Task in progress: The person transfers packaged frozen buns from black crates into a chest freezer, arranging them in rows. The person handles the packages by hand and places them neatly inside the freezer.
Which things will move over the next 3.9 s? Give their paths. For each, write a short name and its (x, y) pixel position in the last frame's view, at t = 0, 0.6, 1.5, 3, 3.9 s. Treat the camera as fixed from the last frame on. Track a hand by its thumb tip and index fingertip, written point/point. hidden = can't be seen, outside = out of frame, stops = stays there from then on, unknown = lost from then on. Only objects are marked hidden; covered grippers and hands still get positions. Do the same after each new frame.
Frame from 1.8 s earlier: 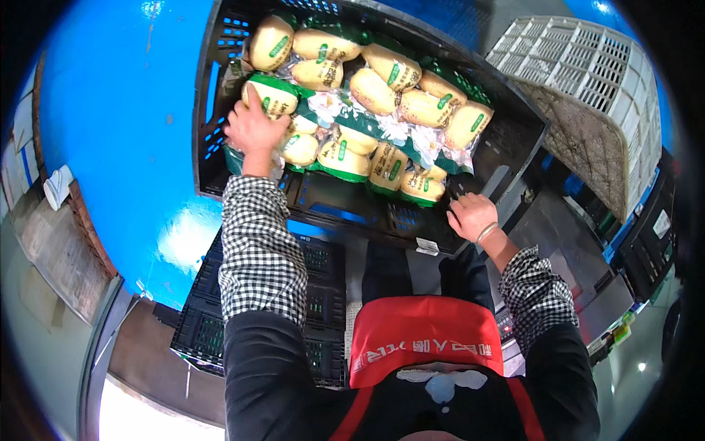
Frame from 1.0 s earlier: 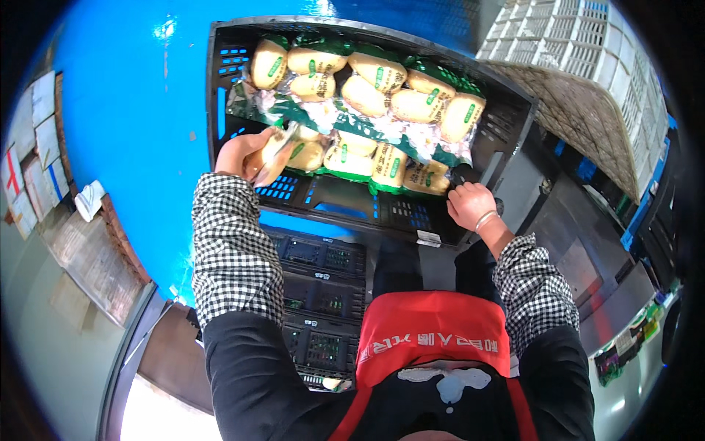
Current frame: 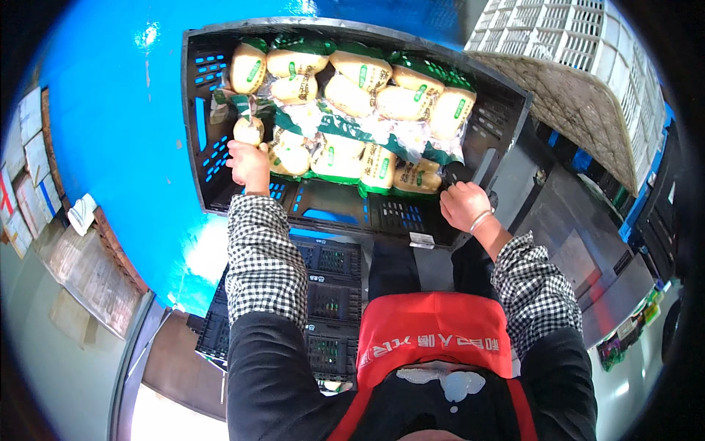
green and clear food package: (249, 132) (251, 135) (250, 149) stops
green and clear food package: hidden hidden hidden (561, 343) (612, 359)
left hand: (266, 148)/(239, 149) (270, 139)/(231, 126) (366, 76)/(335, 56) (573, 344)/(581, 331) (600, 372)/(611, 354)
right hand: (444, 204)/(450, 203) (445, 204)/(452, 204) (443, 207)/(448, 206) (564, 349)/(559, 340) (581, 347)/(578, 346)

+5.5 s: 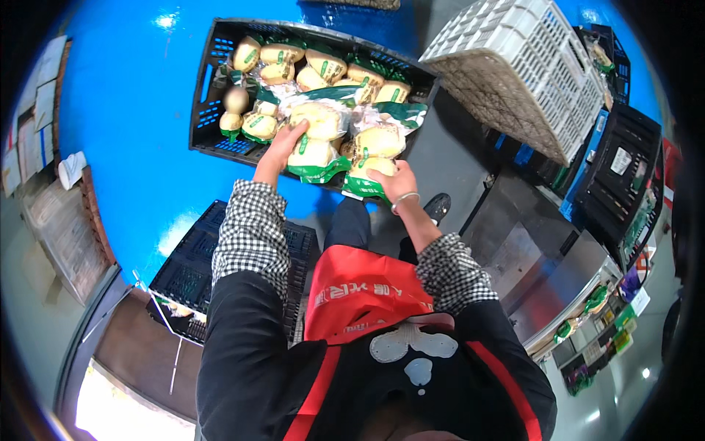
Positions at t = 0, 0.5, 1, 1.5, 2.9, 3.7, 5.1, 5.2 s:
green and clear food package: (316, 136) (344, 142) (347, 133) (351, 136) hidden hidden (351, 142) (351, 142)
green and clear food package: hidden hidden hidden hidden (596, 306) (603, 314) (308, 121) (306, 122)
green and clear food package: hidden hidden hidden hidden (568, 323) (561, 355) (327, 133) (328, 131)
left hand: (306, 122)/(309, 124) (346, 128)/(339, 131) (359, 155)/(330, 120) (357, 152)/(332, 120) (583, 296)/(607, 281) (599, 312)/(608, 294) (314, 132)/(293, 107) (314, 134)/(292, 109)
right hand: (372, 172)/(389, 165) (363, 171)/(383, 171) (382, 189)/(371, 180) (394, 224)/(398, 214) (563, 314)/(565, 326) (553, 364)/(560, 349) (316, 161)/(322, 135) (319, 165)/(322, 138)

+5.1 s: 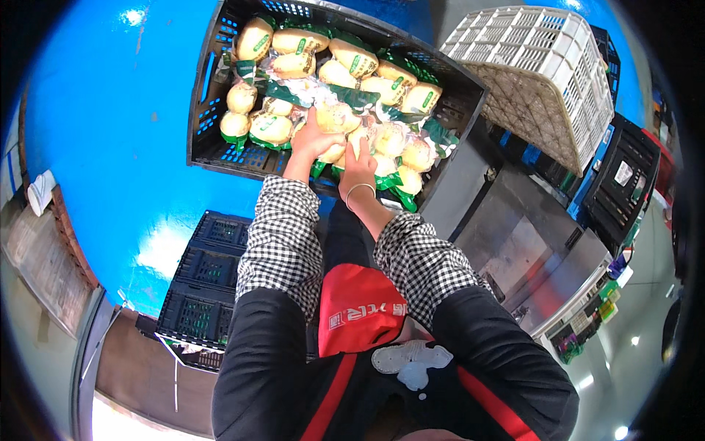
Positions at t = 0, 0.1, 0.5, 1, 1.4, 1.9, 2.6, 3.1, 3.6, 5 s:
green and clear food package: (334, 126) (333, 127) (328, 125) (325, 127) (333, 159) hidden hidden hidden hidden hidden
green and clear food package: hidden hidden hidden hidden hidden hidden hidden (631, 192) (641, 236) (566, 322)
green and clear food package: hidden hidden hidden hidden hidden hidden (646, 243) (636, 212) (652, 227) (560, 314)
left hand: (342, 139)/(310, 108) (343, 141)/(310, 110) (341, 141)/(303, 112) (341, 144)/(315, 115) (349, 247)/(343, 220) (441, 252)/(433, 234) (619, 225)/(627, 221) (615, 228)/(619, 225) (615, 225)/(618, 223) (574, 309)/(572, 316)
right hand: (346, 172)/(351, 143) (349, 176)/(352, 145) (359, 183)/(355, 153) (421, 274)/(425, 259) (416, 311)/(416, 306) (497, 296)/(495, 285) (612, 277)/(614, 273) (627, 188)/(635, 187) (643, 245)/(643, 241) (547, 332)/(555, 333)

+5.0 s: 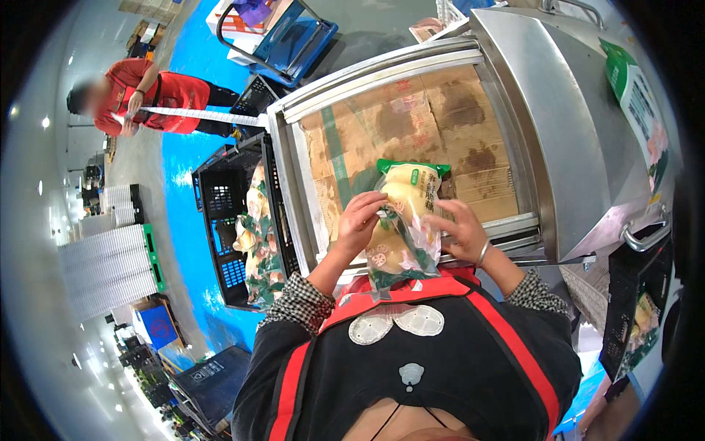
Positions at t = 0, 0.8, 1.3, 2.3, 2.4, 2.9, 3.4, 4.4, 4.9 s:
green and clear food package: (399, 245) (466, 141) (456, 133) (450, 104) (450, 103) (451, 104) (453, 104) (459, 93) (459, 93)
green and clear food package: (410, 195) (387, 236) (387, 236) (387, 236) (387, 236) (387, 236) (387, 236) (387, 236) (377, 231)
left hand: (377, 214)/(385, 201) (370, 98)/(366, 98) (423, 112)/(422, 109) (407, 74)/(404, 73) (409, 73)/(407, 70) (410, 75)/(411, 70) (413, 74)/(413, 69) (333, 147)/(332, 135) (351, 248)/(348, 239)
right hand: (445, 231)/(435, 217) (489, 110)/(488, 110) (477, 105)/(475, 105) (472, 63)/(472, 59) (471, 63)/(469, 59) (474, 68)/(473, 58) (477, 79)/(474, 86) (460, 178)/(458, 163) (408, 238)/(400, 215)

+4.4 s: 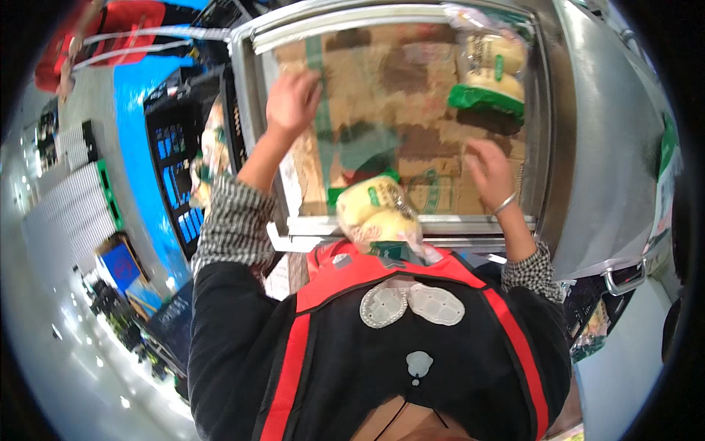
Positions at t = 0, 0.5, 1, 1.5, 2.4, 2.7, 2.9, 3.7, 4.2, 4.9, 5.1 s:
green and clear food package: (377, 214) (369, 208) (354, 157) (403, 74) (409, 70) (426, 62) (427, 62) (403, 60) stops
green and clear food package: hidden hidden hidden hidden hidden hidden hidden (187, 173) (192, 246) (304, 167) (304, 131)
left hand: (319, 90)/(320, 76) (335, 227)/(334, 220) (291, 139)/(289, 139) (349, 24)/(344, 33) (357, 21)/(355, 20) (329, 20)/(324, 14) (248, 111)/(234, 108) (186, 190)/(187, 190) (170, 247)/(170, 247) (254, 154)/(258, 153) (254, 107)/(255, 110)
right hand: (471, 160)/(472, 142) (402, 220)/(399, 198) (398, 119)/(399, 114) (442, 23)/(452, 22) (443, 20)/(443, 18) (453, 7)/(449, 6) outside (320, 157)/(318, 150) (272, 165)/(254, 140) (351, 126)/(356, 125) (339, 85)/(350, 88)

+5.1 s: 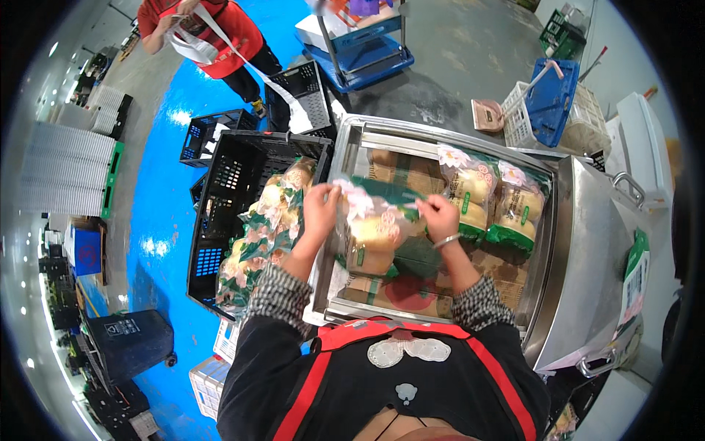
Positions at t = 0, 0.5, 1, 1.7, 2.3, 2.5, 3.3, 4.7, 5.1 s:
green and clear food package: (374, 228) (395, 187) (409, 187) (411, 184) (397, 183) (394, 182) (389, 185) (389, 185) (399, 188)
left hand: (339, 190)/(336, 193) (370, 149)/(368, 150) (384, 139)/(383, 138) (395, 147)/(394, 145) (396, 200)/(398, 181) (411, 199)/(409, 179) (378, 194)/(361, 187) (407, 156)/(404, 154) (396, 154)/(393, 152)
right hand: (418, 202)/(423, 208) (430, 145)/(439, 139) (441, 146)/(441, 146) (454, 167)/(455, 161) (514, 248)/(516, 246) (509, 239)/(510, 236) (392, 202)/(412, 184) (458, 179)/(458, 171) (420, 170)/(424, 167)

